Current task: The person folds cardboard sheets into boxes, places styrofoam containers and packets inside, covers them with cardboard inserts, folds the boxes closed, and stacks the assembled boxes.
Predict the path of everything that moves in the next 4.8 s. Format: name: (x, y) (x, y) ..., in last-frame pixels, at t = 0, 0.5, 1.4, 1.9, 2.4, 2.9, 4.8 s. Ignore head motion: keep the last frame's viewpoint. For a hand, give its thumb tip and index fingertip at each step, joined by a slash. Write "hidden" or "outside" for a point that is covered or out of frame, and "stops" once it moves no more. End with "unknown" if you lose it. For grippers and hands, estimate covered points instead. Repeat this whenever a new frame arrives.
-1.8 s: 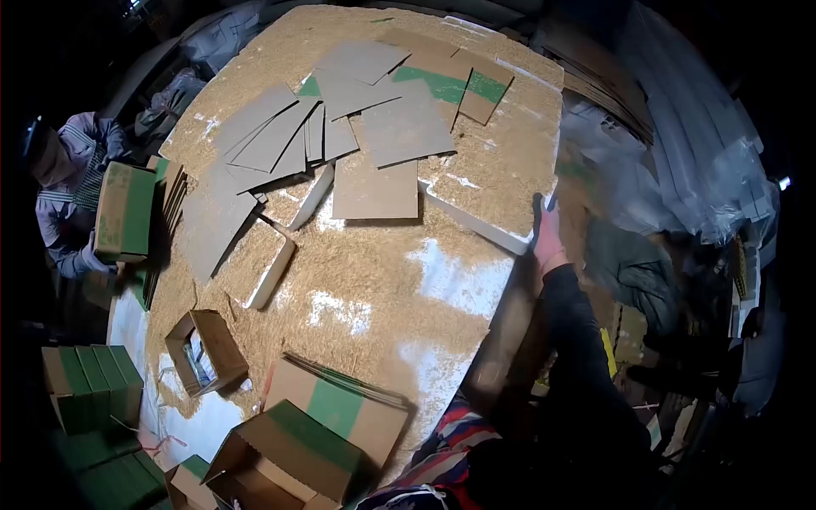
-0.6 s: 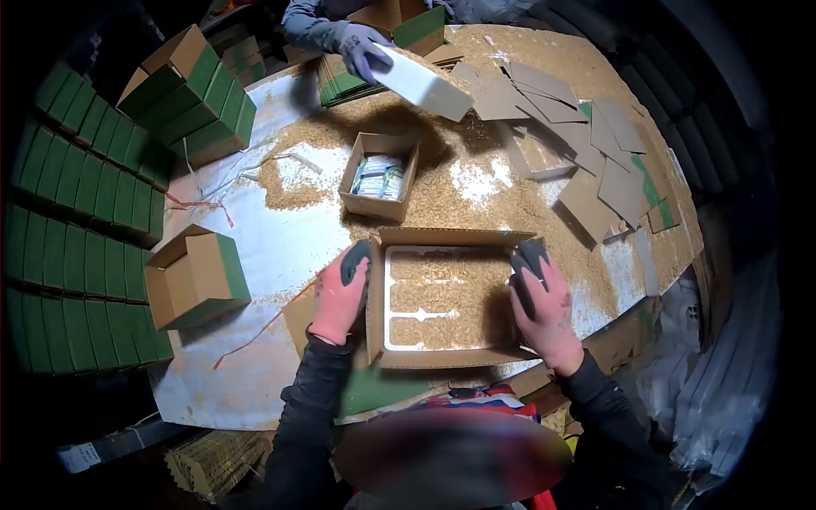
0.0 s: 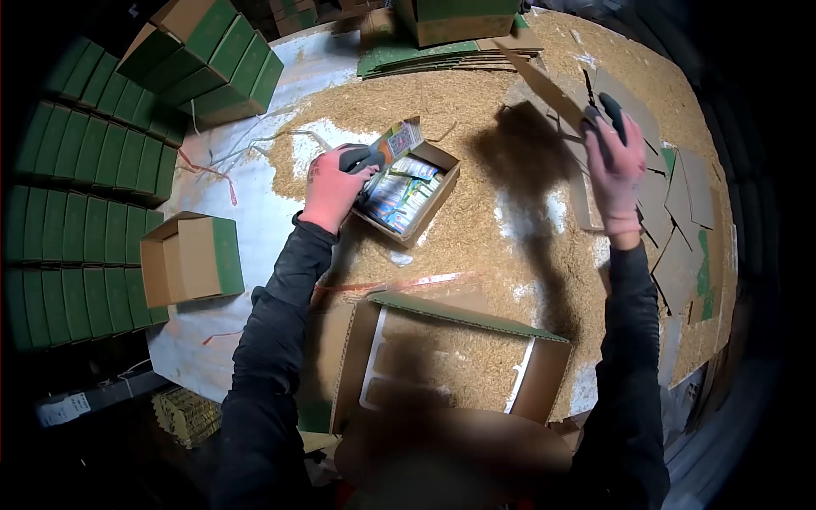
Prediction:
green and brown cardboard box: (446, 367) (446, 367) (247, 263) (173, 248) stops
green and brown cardboard box: (319, 370) (319, 370) (319, 370) (319, 370) (371, 369) (377, 401) (399, 369)
cardboard insert: (548, 89) (447, 415) (205, 266) (155, 262) stops
left hand: (373, 170)/(368, 154) (308, 370)/(288, 340) (151, 287)/(130, 288) (153, 326)/(150, 321) (260, 399)/(250, 372) (284, 435)/(289, 399) (324, 379)/(289, 347)
right hand: (594, 131)/(595, 112) (382, 450)/(387, 437) (285, 319)/(283, 287) (179, 266)/(202, 227) (355, 371)/(372, 324) outside (680, 302)/(681, 312)

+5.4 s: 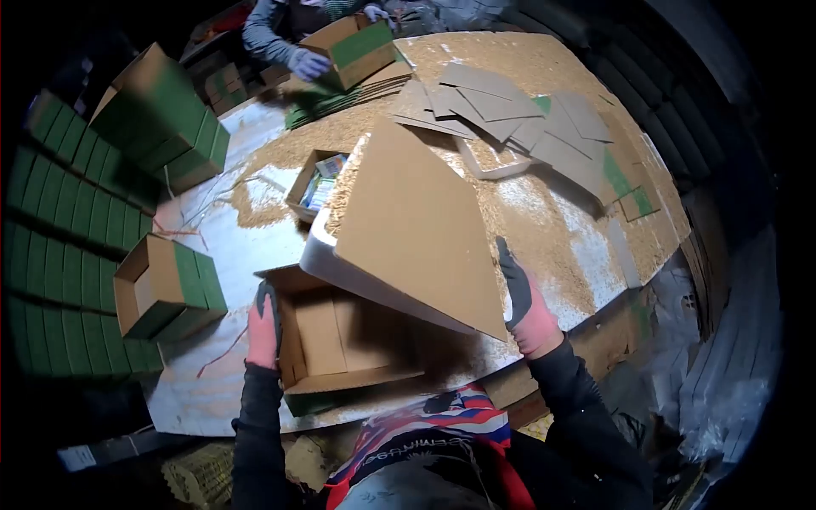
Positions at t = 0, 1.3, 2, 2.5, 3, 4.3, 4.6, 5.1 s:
green and brown cardboard box: (344, 334) (356, 307) (356, 307) (356, 307) (364, 301) (135, 285) stops
green and brown cardboard box: (319, 402) (319, 402) (319, 402) (319, 402) (319, 402) (429, 312) (425, 298) (447, 290)
styrofoam container with husks: (383, 249) (362, 319) (362, 319) hidden hidden hidden hidden hidden
cardboard insert: (418, 229) (348, 268) (223, 286) (370, 291) (357, 303) hidden hidden hidden
printed packet: hidden (320, 186) (317, 288) hidden hidden hidden hidden hidden
left hand: (270, 294)/(269, 288) (294, 257)/(287, 256) (176, 316)/(164, 305) (302, 304)/(300, 293) (326, 329)/(298, 304) (343, 311)/(324, 297) (322, 345)/(348, 303) (419, 330)/(427, 300)
right hand: (473, 280)/(469, 249) (323, 184)/(323, 184) (348, 272)/(341, 267) (475, 303)/(473, 280) (416, 302)/(426, 266) (424, 268)/(431, 223) (491, 276)/(489, 247) (512, 296)/(505, 268)

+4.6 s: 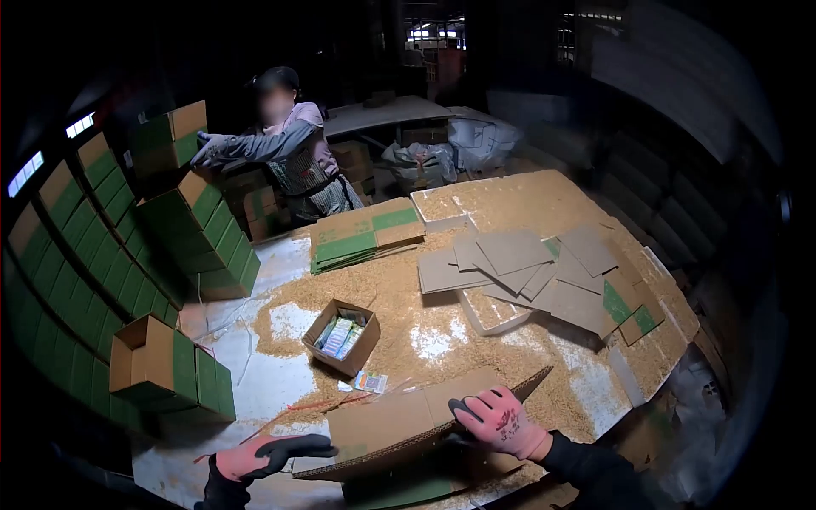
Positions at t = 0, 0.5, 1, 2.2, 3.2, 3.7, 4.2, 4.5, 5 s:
green and brown cardboard box: (421, 440) (453, 435) (454, 427) (439, 434) (445, 461) (460, 425) (467, 419) stops
styrofoam container with husks: hidden hidden hidden (664, 348) (452, 378) (461, 427) stops
left hand: (308, 464)/(334, 439) (391, 467)/(405, 444) (448, 427)/(475, 403) (392, 415)/(368, 395) (384, 405)/(381, 395) (387, 406)/(378, 386) (420, 449)/(424, 440) (422, 451)/(417, 453) (361, 404)/(360, 404)
right hand: (458, 429)/(457, 408) (477, 445)/(468, 424) (474, 463)/(461, 461) (576, 391)/(578, 378) (540, 392)/(524, 381) (517, 414)/(531, 387) (532, 397)/(539, 379) (542, 366)/(552, 350) (456, 425)/(456, 395)

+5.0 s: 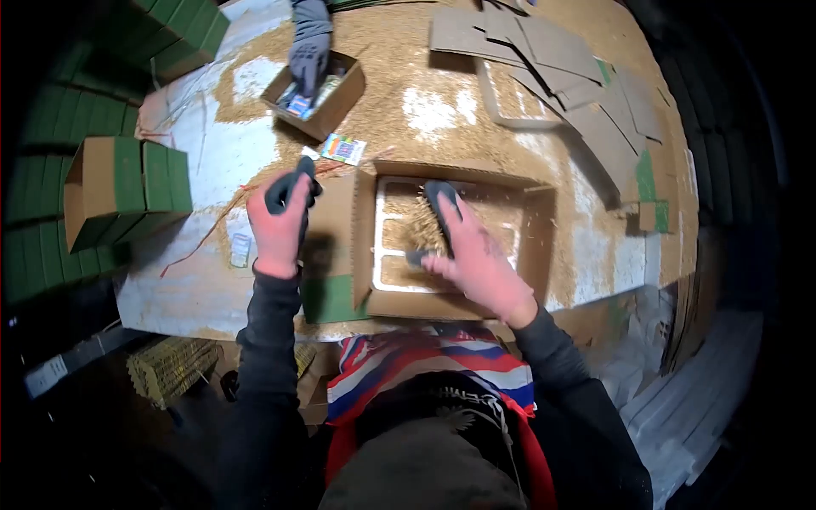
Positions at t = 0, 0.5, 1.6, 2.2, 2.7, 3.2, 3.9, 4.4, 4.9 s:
green and brown cardboard box: (156, 185) (156, 185) (156, 185) (156, 185) (156, 185) (156, 185) (152, 212) (249, 167) (272, 132)
green and brown cardboard box: (179, 185) (179, 185) (179, 185) (179, 185) (179, 185) (179, 185) (172, 216) (266, 180) (294, 146)
green and brown cardboard box: (105, 191) (105, 191) (105, 191) (105, 191) (105, 191) (105, 191) (123, 214) (213, 156) (247, 119)
green and brown cardboard box: (453, 242) (453, 242) (453, 242) (453, 242) (441, 230) (169, 161) (91, 189) (175, 106) (175, 81)
green and brown cardboard box: (329, 261) (329, 261) (329, 261) (329, 261) (329, 261) (329, 261) (329, 261) (329, 261) (491, 234)
cardboard insert: hidden (469, 14) (465, 270) (459, 248) (418, 235) (198, 215) (65, 209) (114, 126) (115, 113)
left hand: (312, 189)/(312, 187) (335, 150)/(326, 142) (344, 211)/(320, 178) (338, 193)/(325, 164) (375, 240)/(360, 204) (75, 217)/(62, 220) (119, 241)/(120, 227) (217, 217)/(219, 209) (367, 246)/(350, 231)
right hand: (441, 248)/(451, 199) (507, 68)/(511, 49) (446, 303)/(428, 269) (504, 294)/(489, 268) (505, 239)/(516, 216) (236, 177)/(236, 145) (88, 175)/(96, 158) (207, 78)/(208, 51) (480, 190)/(499, 145)

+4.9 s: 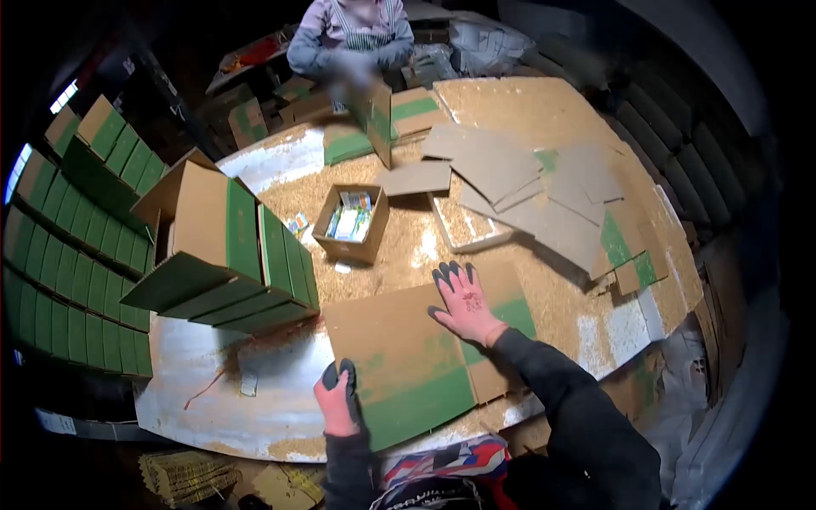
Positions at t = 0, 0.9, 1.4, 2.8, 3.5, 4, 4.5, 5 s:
green and brown cardboard box: (427, 351) (484, 329) (472, 323) (451, 350) (417, 347) (505, 344) stops
styrofoam container with husks: hidden hidden hidden (659, 327) (501, 329) (491, 341) (491, 341) hidden
cardboard insert: (154, 255) (165, 241) stops
cardboard insert: hidden hidden hidden (501, 203) (501, 203) (501, 203) (488, 188) (505, 312)
printed packet: (249, 380) (249, 380) (249, 380) (249, 380) (249, 380) (249, 380) (280, 387) hidden
left hand: (344, 374)/(332, 363) (472, 324)/(499, 287) (435, 228)/(411, 190) (387, 325)/(372, 308) (409, 299)/(408, 289) (305, 340)/(296, 339) (280, 389)/(270, 386) (444, 333)/(441, 305)
right hand: (433, 316)/(442, 275) (506, 372)/(490, 366) (521, 323)/(553, 278) (685, 341)/(680, 337) (565, 316)/(554, 303) (535, 253)/(530, 227) (502, 214)/(500, 202) (580, 343)/(576, 332)

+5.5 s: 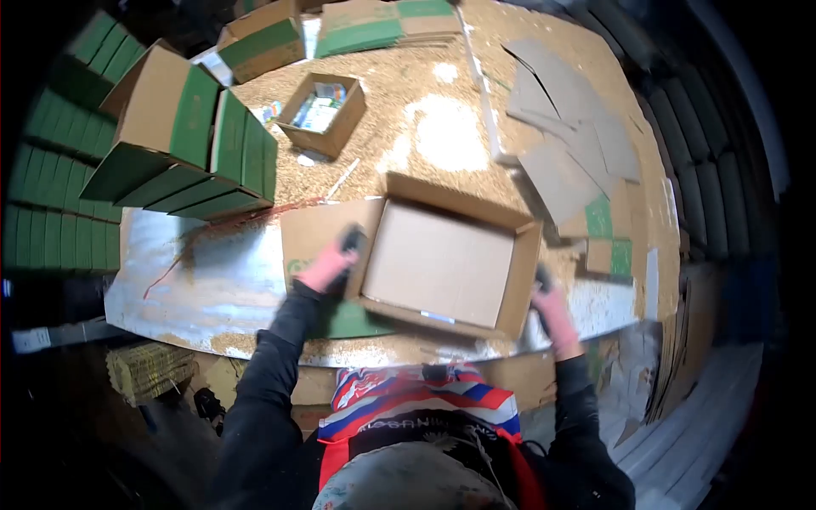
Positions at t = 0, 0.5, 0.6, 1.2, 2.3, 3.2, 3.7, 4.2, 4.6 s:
green and brown cardboard box: (444, 261) (256, 31) (187, 4) (122, 111) stops
green and brown cardboard box: (325, 261) (325, 261) (325, 261) (325, 261) (391, 244) (414, 241) (397, 265) (379, 263) (368, 266)
cardboard insert: (440, 264) (276, 44) (198, 2) hidden hidden hidden hidden hidden hidden
cardboard sheet with green stripe: (603, 229) (603, 229) (603, 229) (608, 232) (592, 250) (592, 250) (592, 250) (592, 229) (541, 125)
left hand: (360, 250)/(355, 223) (105, 220)/(102, 218) (97, 212)/(95, 207) (198, 238)/(172, 235) (297, 253)/(294, 223) (423, 249)/(453, 226) (333, 270)/(298, 200) (316, 243)/(306, 219) (313, 244)/(299, 221)
right hand: (522, 289)/(535, 261) (352, 63)/(339, 59) (255, 23)/(253, 13) (608, 258)/(612, 276) (490, 238)/(528, 190) (492, 337)/(493, 252) (470, 249)/(485, 207) (586, 260)/(588, 257) (611, 190)/(617, 195)

